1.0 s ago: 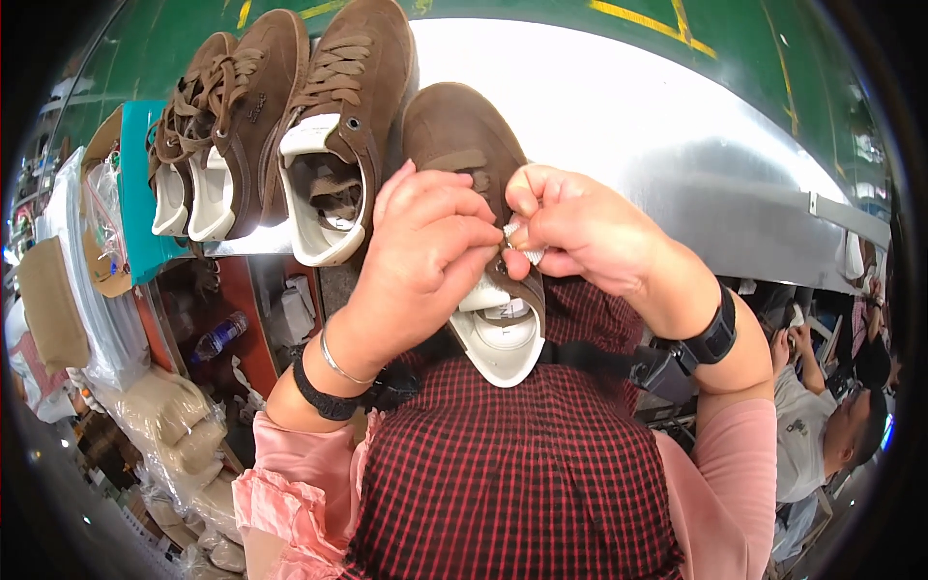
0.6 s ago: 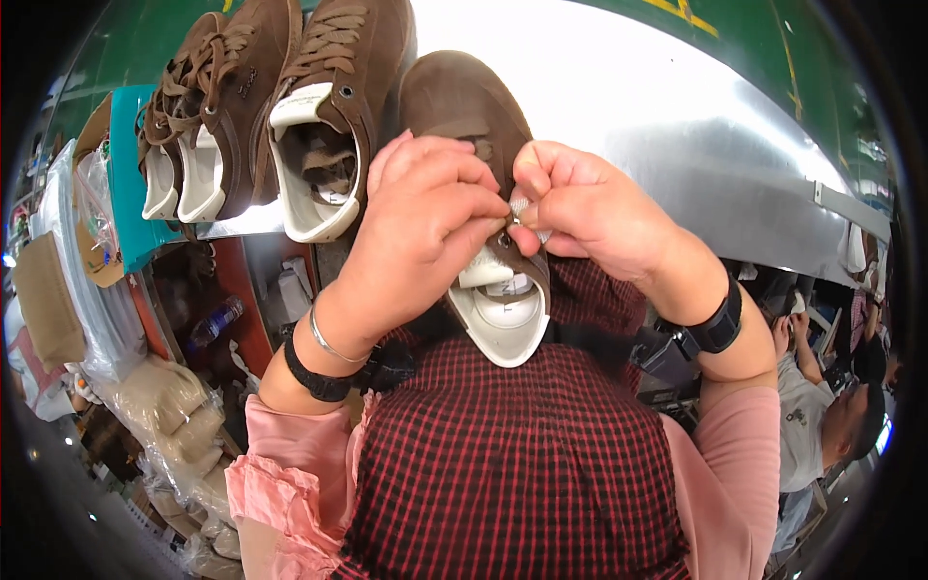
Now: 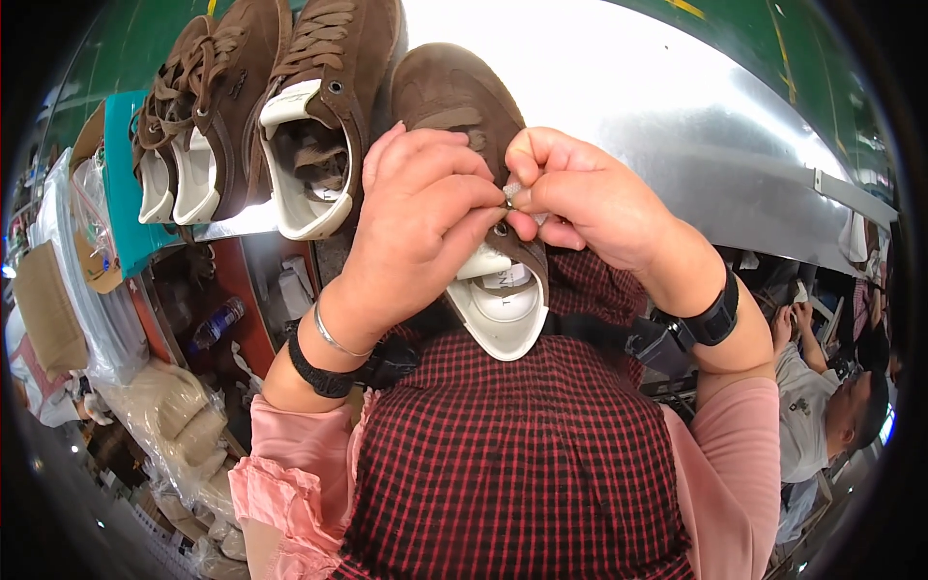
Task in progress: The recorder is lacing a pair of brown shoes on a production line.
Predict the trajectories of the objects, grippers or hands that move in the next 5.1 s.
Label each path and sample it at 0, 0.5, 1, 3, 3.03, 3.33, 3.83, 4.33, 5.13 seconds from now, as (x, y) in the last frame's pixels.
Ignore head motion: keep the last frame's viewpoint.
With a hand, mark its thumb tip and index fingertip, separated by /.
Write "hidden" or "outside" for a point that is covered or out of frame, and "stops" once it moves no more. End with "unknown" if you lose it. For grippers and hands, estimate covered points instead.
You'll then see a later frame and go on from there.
left hand: (484, 214)/(489, 202) (484, 211)/(490, 199) (458, 218)/(465, 204) (462, 216)/(461, 204) (459, 217)/(457, 204) (455, 215)/(465, 201) (465, 200)/(469, 184) (461, 199)/(468, 186) (472, 216)/(479, 198)
right hand: (526, 204)/(520, 184) (515, 185)/(517, 186) (518, 186)/(519, 187) (513, 185)/(505, 169) (514, 187)/(508, 165) (511, 189)/(507, 163) (512, 189)/(510, 163) (514, 192)/(501, 176) (525, 217)/(526, 192)

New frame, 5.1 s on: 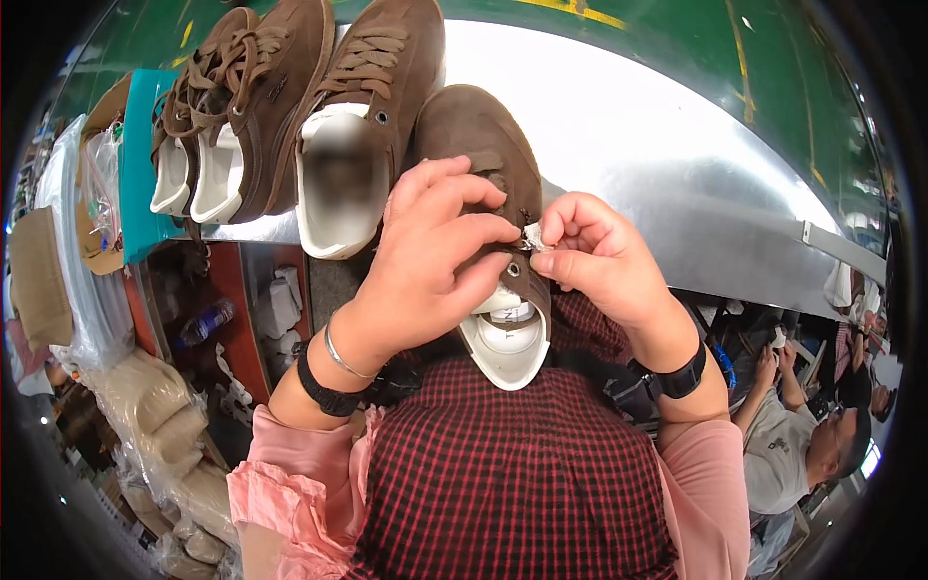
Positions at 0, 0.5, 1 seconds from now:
right hand: (536, 257)/(538, 234) (533, 238)/(527, 205) (534, 239)/(531, 217)

